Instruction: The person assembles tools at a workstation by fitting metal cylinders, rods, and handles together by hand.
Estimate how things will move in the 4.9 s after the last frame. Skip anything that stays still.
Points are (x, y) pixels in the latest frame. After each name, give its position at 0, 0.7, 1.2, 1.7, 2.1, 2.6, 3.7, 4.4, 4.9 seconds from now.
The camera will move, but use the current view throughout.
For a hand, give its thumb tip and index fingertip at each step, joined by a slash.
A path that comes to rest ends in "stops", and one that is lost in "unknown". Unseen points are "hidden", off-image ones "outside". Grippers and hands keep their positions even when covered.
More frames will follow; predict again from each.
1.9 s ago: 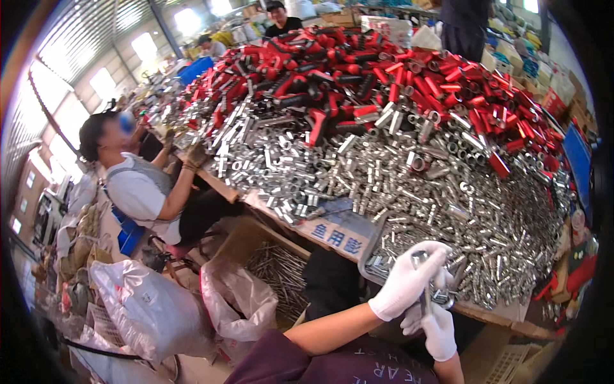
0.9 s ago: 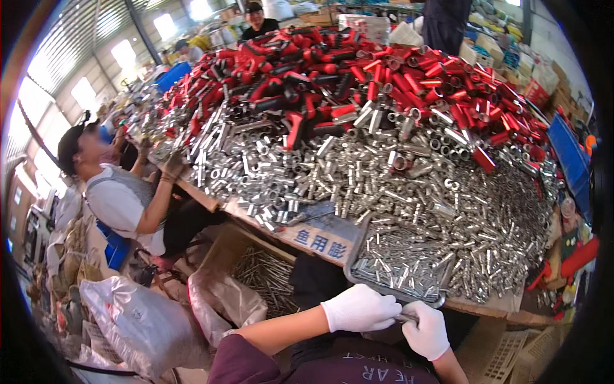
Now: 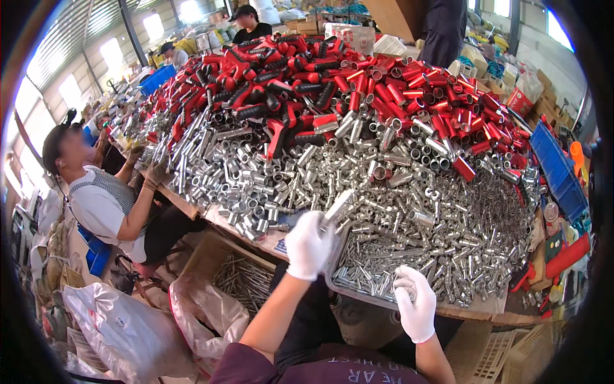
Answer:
steel outer cylinder: hidden (387, 300) hidden hidden hidden (409, 273) (447, 294) (451, 302) (411, 308)
slotted steel inner tube with rod: (336, 208) (364, 295) (375, 251) (268, 134) (269, 111) (404, 219) (395, 265) (402, 296) (389, 313)
left hand: (331, 224)/(324, 222) (369, 307)/(372, 291) (361, 260)/(358, 249) (262, 145)/(262, 139) (265, 125)/(261, 121) (405, 249)/(399, 242) (381, 270)/(381, 283) (382, 300)/(384, 308) (398, 299)/(404, 305)
right hand: (398, 288)/(402, 271) (406, 305)/(402, 291) (402, 293)/(402, 279) (410, 285)/(407, 279) (407, 286)/(406, 280) (407, 289)/(410, 265) (432, 304)/(431, 303) (462, 292)/(464, 287) (439, 294)/(433, 300)

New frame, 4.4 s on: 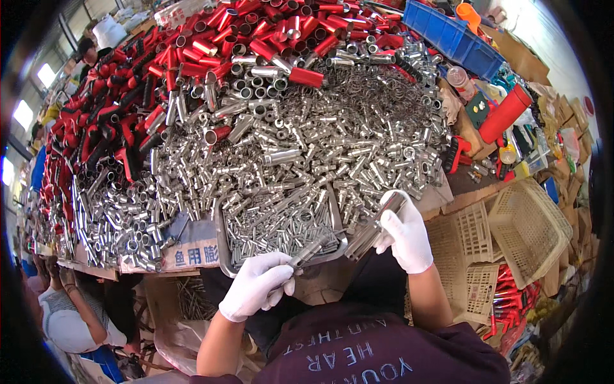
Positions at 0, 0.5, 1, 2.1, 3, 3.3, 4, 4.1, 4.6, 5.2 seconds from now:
steel outer cylinder: (375, 228) (331, 256) (292, 252) (312, 263) (310, 238) (311, 229) (350, 205) (354, 205) (369, 189) (319, 253)
slotted steel inner tube with rod: (308, 252) (308, 274) hidden hidden (292, 265) (295, 261) (325, 245) (333, 240) (359, 236) hidden
red metal sleeve: (217, 135) (217, 135) (217, 135) (217, 135) (217, 135) (217, 135) (217, 135) (217, 135) (216, 134) (311, 211)
left hand: (286, 269)/(296, 273) (305, 258)/(322, 256) (286, 270)/(293, 259) (306, 273)/(314, 255) (308, 265)/(299, 240) (312, 260)/(299, 231) (339, 248)/(333, 233) (346, 243)/(338, 229) (212, 144)/(202, 128) (293, 221)/(291, 209)
right hand: (380, 213)/(383, 203) (354, 228)/(353, 235) (333, 229)/(329, 232) (304, 218)/(300, 220) (323, 245)/(329, 243) (323, 238)/(329, 234) (347, 217)/(320, 209) (358, 206)/(327, 202) (379, 183)/(358, 193) (316, 263)/(316, 264)

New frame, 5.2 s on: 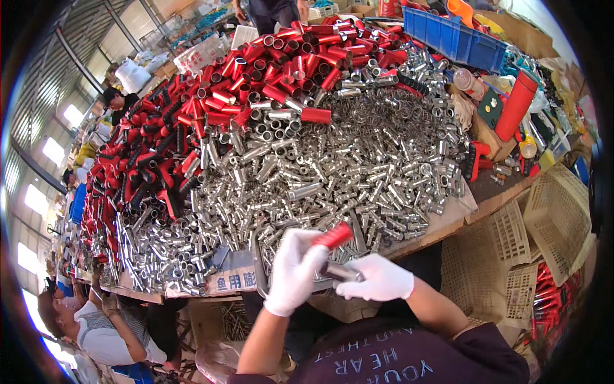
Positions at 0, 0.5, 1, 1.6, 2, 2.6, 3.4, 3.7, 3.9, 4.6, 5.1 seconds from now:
red metal sleeve: (332, 237) (326, 247) (349, 282) (340, 250) (342, 250) (342, 254) (339, 253) (337, 251) (339, 250) (342, 248) (345, 252)
left hand: (316, 247)/(314, 237) (344, 262)/(307, 215) (340, 267)/(330, 280) (291, 225)/(271, 219) (274, 189)/(263, 176) (233, 178)/(229, 188) (228, 171)/(225, 177) (233, 168)/(228, 177) (235, 167)/(233, 181) (214, 159)/(225, 171) (218, 156)/(225, 163)
right hand: (340, 283)/(342, 284) (337, 286)/(341, 284) (340, 295)/(342, 280) (332, 270)/(333, 267) (333, 269)/(333, 265) (332, 271)/(333, 265) (330, 271)/(330, 264) (329, 270)/(330, 262) (329, 269)/(330, 262) (331, 267)/(332, 261) (334, 271)/(333, 265)

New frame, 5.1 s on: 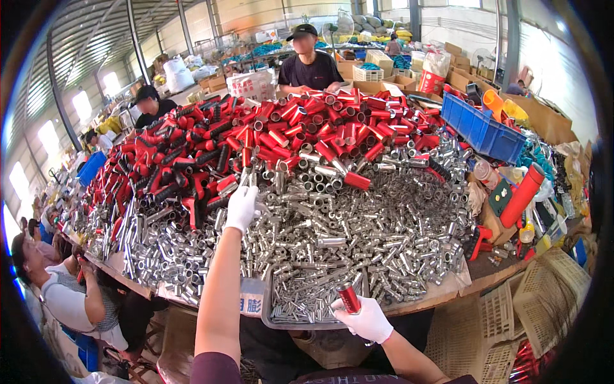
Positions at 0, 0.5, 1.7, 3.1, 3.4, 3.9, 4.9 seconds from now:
slotted steel inner tube with rod: hidden (366, 337) hidden hidden hidden hidden (370, 359)
red metal sleeve: (349, 300) (359, 293) (363, 294) (357, 298) (363, 306) (369, 301) (361, 309)
red and black pistol-grip handle: (190, 211) (190, 211) (184, 224) (338, 269) (342, 269) (337, 268) (343, 265)
left hand: (255, 186)/(259, 195) (262, 176)/(264, 181) (202, 193)/(194, 196) (337, 266)/(312, 268) (351, 273)/(325, 264) (358, 278)/(332, 261) (359, 274)/(344, 257)
right hand: (335, 314)/(334, 309) (345, 309)/(344, 304) (347, 306)/(345, 300) (352, 307)/(358, 295) (353, 326)/(349, 323) (358, 319)/(355, 314) (345, 333)/(333, 330)

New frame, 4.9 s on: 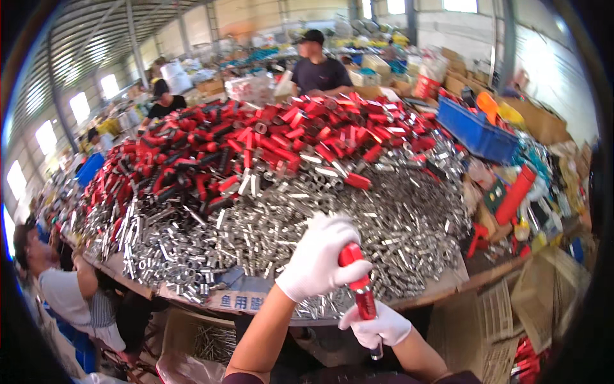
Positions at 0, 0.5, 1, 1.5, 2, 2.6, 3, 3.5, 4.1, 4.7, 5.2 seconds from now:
steel outer cylinder: (372, 336) (374, 341) (376, 346) (371, 333) (366, 342) (352, 331) (368, 319) (366, 306) (358, 312) (352, 317) (363, 309)
slotted steel inner tube with rod: (376, 352) (377, 342) (379, 361) (369, 350) (360, 370) (354, 359) (345, 334) (336, 308) (324, 316) (316, 323) (330, 311)
red metal sleeve: (366, 303) (359, 295) (369, 314) (373, 306) (371, 309) (348, 300) (364, 298) (402, 303) (398, 305) (390, 307) (399, 306)
red and black pistol-grip handle: (351, 257) (360, 233) (387, 249) (367, 246) (386, 244) (356, 234) (377, 241) (430, 303) (425, 305) (415, 304) (423, 307)
short steel collar: hidden hidden hidden hidden hidden hidden hidden (210, 267) (314, 316) (307, 322) hidden
left hand: (364, 268)/(350, 253) (365, 245)/(346, 249) (369, 261)/(348, 261) (357, 229)/(395, 228) (369, 238)/(388, 227) (343, 228)/(357, 228) (318, 260)/(318, 243) (227, 285)/(225, 280) (314, 324)/(314, 309) (304, 329)/(305, 315) (270, 304)/(259, 279)
right hand: (351, 327)/(339, 326) (343, 308)/(340, 305) (356, 339)/(341, 339) (362, 337)/(360, 335) (347, 341)/(353, 343) (341, 331)/(340, 338) (353, 327)/(361, 333) (369, 302)/(346, 295) (360, 310)/(342, 304) (351, 317)/(332, 313) (359, 308)/(344, 299)

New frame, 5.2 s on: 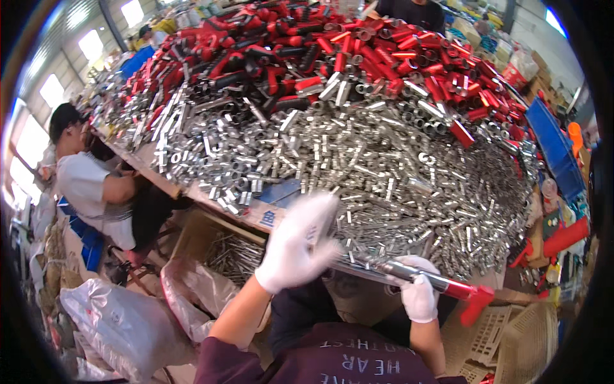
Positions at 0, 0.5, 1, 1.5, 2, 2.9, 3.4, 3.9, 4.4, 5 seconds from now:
steel outer cylinder: (422, 277) (422, 262) (426, 264) (421, 265) (421, 266) (441, 288) (442, 285) (439, 279) (442, 288) (450, 285)
slotted steel inner tube with rod: (388, 267) (388, 245) (392, 245) (388, 248) (388, 248) (403, 277) (403, 274) (403, 270) (404, 281) (416, 284)
red metal sleeve: (458, 290) (455, 281) (457, 283) (455, 285) (454, 285) (473, 296) (479, 291) (477, 287) (473, 293) (479, 285)
red and black pistol-grip handle: (478, 302) (473, 299) (473, 299) (473, 302) (473, 303) (494, 306) (500, 303) (497, 299) (492, 300) (494, 291)
short steel collar: hidden hidden hidden hidden (251, 192) (401, 275) (401, 273) (401, 271) (402, 281) (410, 282)
left hand: (328, 239)/(328, 205) (215, 165)/(208, 165) (261, 143)/(257, 141) (260, 181)/(259, 170) (264, 203)/(256, 189) (398, 278)/(405, 266) (406, 279)/(418, 255) (403, 284)/(409, 241) (401, 299)/(408, 263) (413, 295)/(422, 272)
right hand: (421, 276)/(405, 259) (422, 260)/(412, 244) (428, 261)/(416, 245) (421, 263)/(412, 247) (421, 262)/(412, 247) (417, 289)/(421, 272) (425, 283)/(425, 274) (419, 279)/(422, 262) (421, 290)/(422, 266) (438, 289)/(434, 271)

